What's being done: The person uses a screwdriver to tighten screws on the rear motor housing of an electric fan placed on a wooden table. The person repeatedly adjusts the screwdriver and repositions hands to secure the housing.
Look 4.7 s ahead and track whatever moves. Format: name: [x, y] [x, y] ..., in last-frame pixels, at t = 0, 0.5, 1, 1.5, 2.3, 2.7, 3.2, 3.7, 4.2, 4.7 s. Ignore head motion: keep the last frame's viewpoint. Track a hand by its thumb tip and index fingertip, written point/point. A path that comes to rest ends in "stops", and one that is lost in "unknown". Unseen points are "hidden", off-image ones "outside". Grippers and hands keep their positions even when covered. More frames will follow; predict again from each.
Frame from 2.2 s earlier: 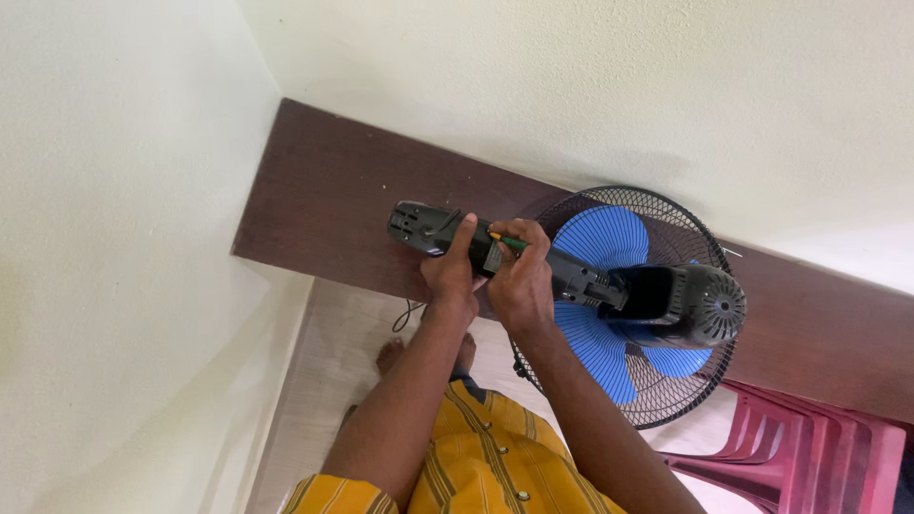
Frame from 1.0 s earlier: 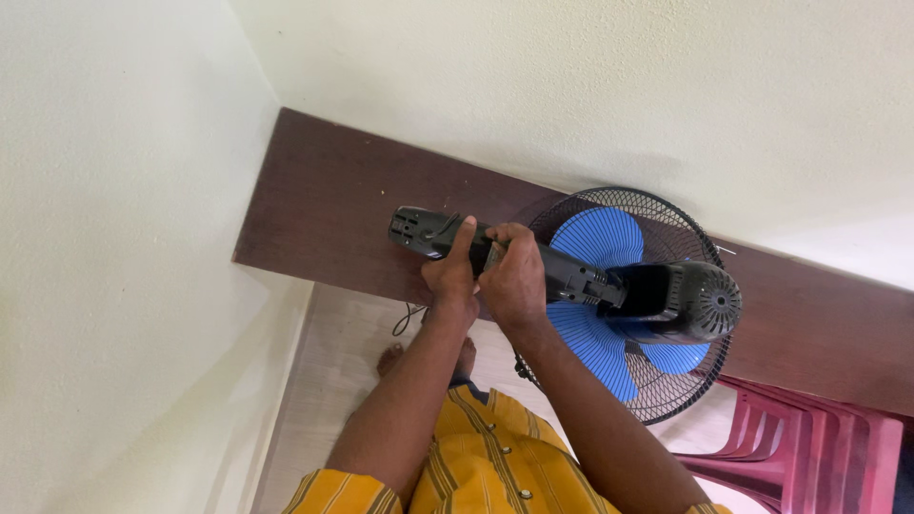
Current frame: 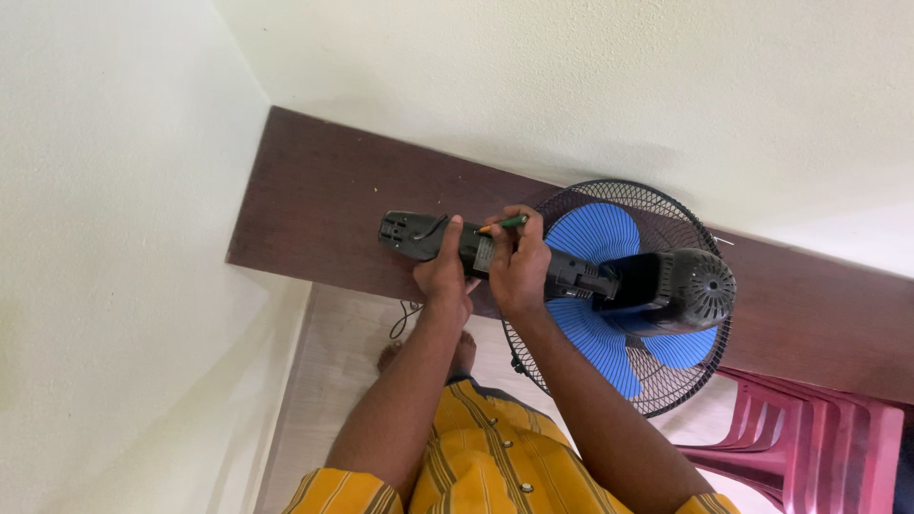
green-handled screwdriver: [501, 224] [487, 235] [495, 236] [487, 237] [493, 231] [490, 242] [492, 221] [489, 243] stops
right hand: [497, 227]/[509, 213] [489, 236]/[487, 225] [496, 239]/[499, 229] [491, 241]/[489, 231] [495, 232]/[492, 226] [486, 241]/[495, 236] [493, 228]/[498, 191] [483, 248]/[492, 238] [493, 244]/[491, 228] [496, 251]/[485, 237]

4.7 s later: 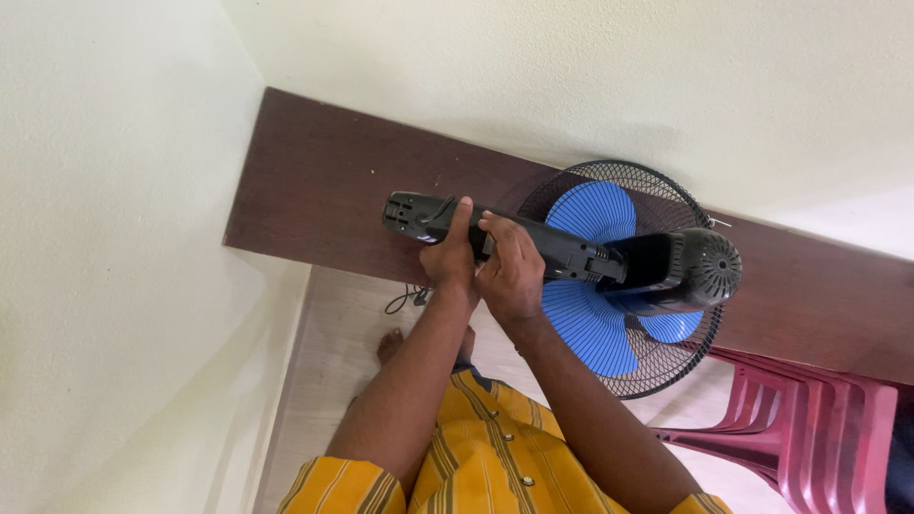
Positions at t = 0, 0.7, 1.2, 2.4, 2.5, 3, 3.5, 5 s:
green-handled screwdriver: [488, 226] [497, 221] [503, 217] [545, 209] [547, 210] [506, 215] [516, 203] [516, 206]
left hand: [466, 206]/[463, 218] [466, 207]/[459, 215] [465, 209]/[457, 221] [461, 206]/[456, 220] [462, 206]/[455, 222] [461, 210]/[459, 228] [422, 223]/[443, 225] [388, 211]/[409, 226]
right hand: [499, 237]/[487, 222] [496, 223]/[500, 205] [498, 220]/[507, 194] [531, 212]/[546, 201] [537, 215]/[550, 211] [473, 227]/[512, 228] [492, 204]/[523, 219] [493, 209]/[519, 221]

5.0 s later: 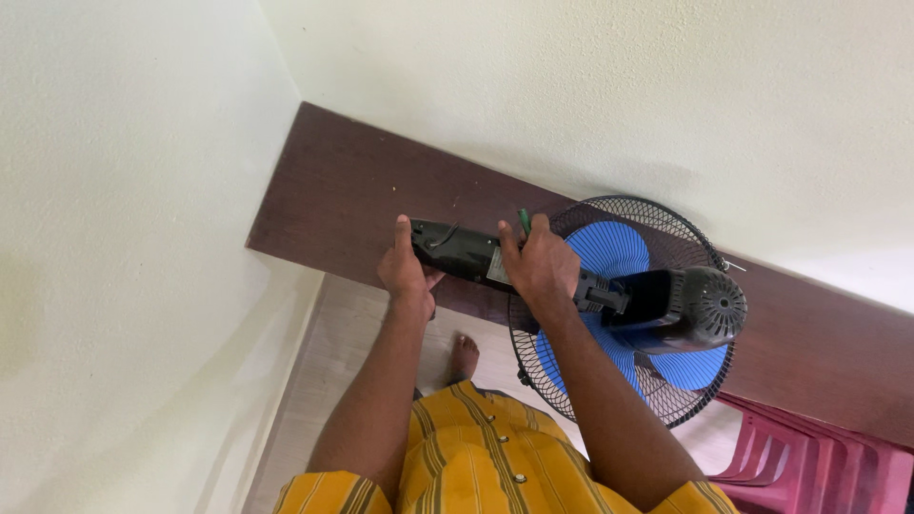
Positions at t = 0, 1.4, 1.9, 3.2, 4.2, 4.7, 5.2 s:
green-handled screwdriver: [526, 224] [438, 249] [441, 249] [435, 248] [428, 261] [441, 254] [439, 258]
right hand: [503, 226]/[528, 239] [436, 256]/[439, 243] [441, 252]/[440, 242] [438, 253]/[436, 245] [412, 261]/[420, 253] [436, 258]/[432, 246] [432, 261]/[435, 249]

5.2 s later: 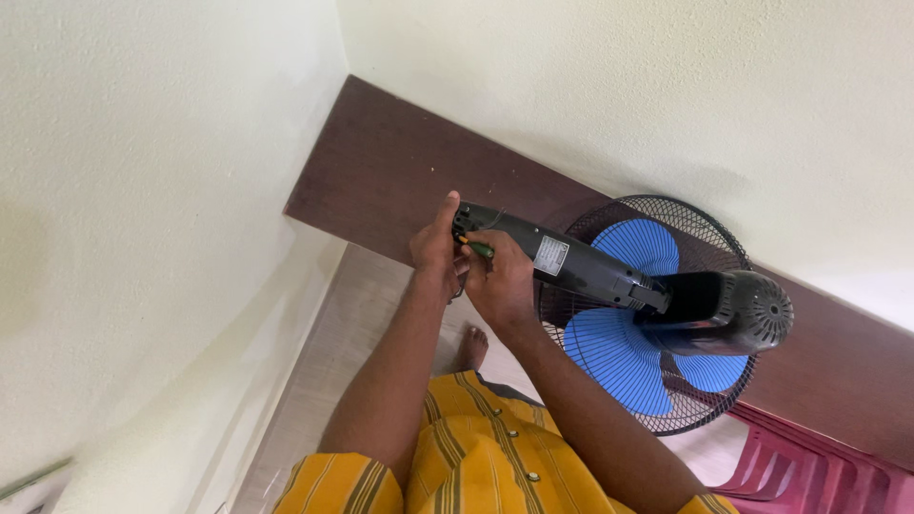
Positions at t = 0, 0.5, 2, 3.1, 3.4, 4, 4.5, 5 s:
green-handled screwdriver: [476, 246] [472, 247] [482, 233] [471, 253] [472, 253] [472, 248] [481, 238] [477, 218]
right hand: [468, 248]/[473, 236] [467, 247]/[474, 239] [481, 238]/[493, 227] [464, 263]/[486, 268] [465, 261]/[485, 262] [468, 253]/[484, 256] [482, 239]/[487, 226] [482, 220]/[484, 196]

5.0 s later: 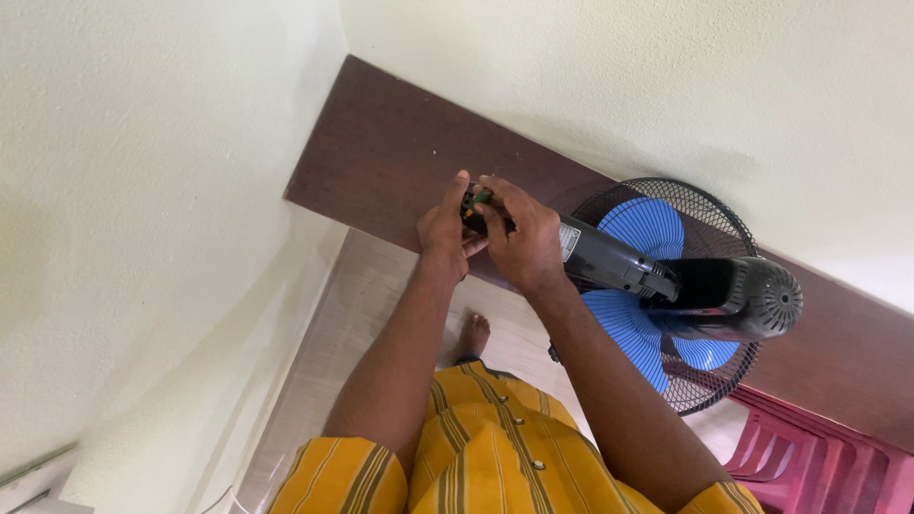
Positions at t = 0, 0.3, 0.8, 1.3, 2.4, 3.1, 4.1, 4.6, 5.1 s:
green-handled screwdriver: [478, 201] [478, 202] [479, 205] [458, 221] hidden [473, 222] [482, 215] stops
right hand: [484, 204]/[485, 179] [482, 208]/[485, 187] [478, 211]/[486, 193] [457, 227]/[467, 225] [462, 231]/[456, 206] [455, 221]/[474, 216] [483, 219]/[486, 190] [469, 224]/[474, 210] [465, 222]/[471, 205]

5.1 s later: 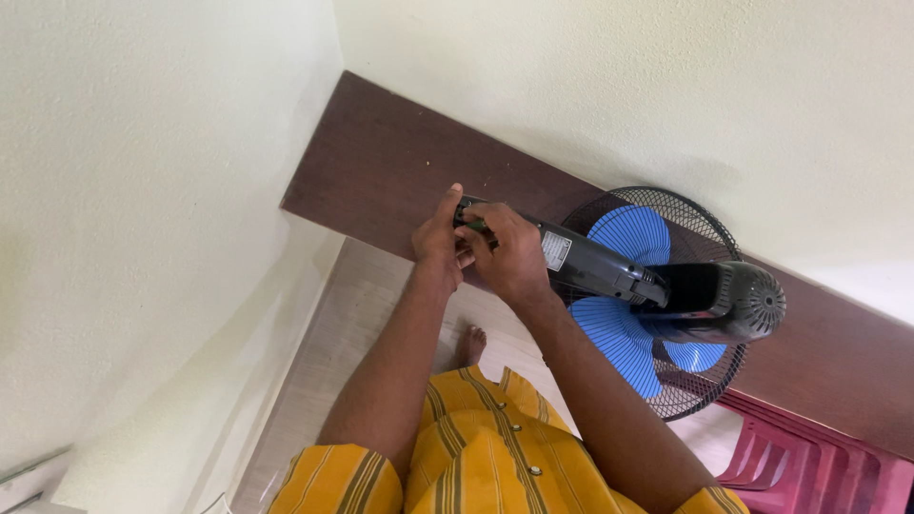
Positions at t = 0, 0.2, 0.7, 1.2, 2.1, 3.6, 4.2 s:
green-handled screwdriver: [477, 226] [472, 231] [476, 235] [466, 239] [555, 228] [535, 233] [531, 232]
right hand: [462, 230]/[468, 213] [473, 238]/[471, 221] [472, 238]/[478, 226] [472, 247]/[468, 228] [546, 222]/[585, 199] [539, 245]/[540, 215] [535, 249]/[535, 213]

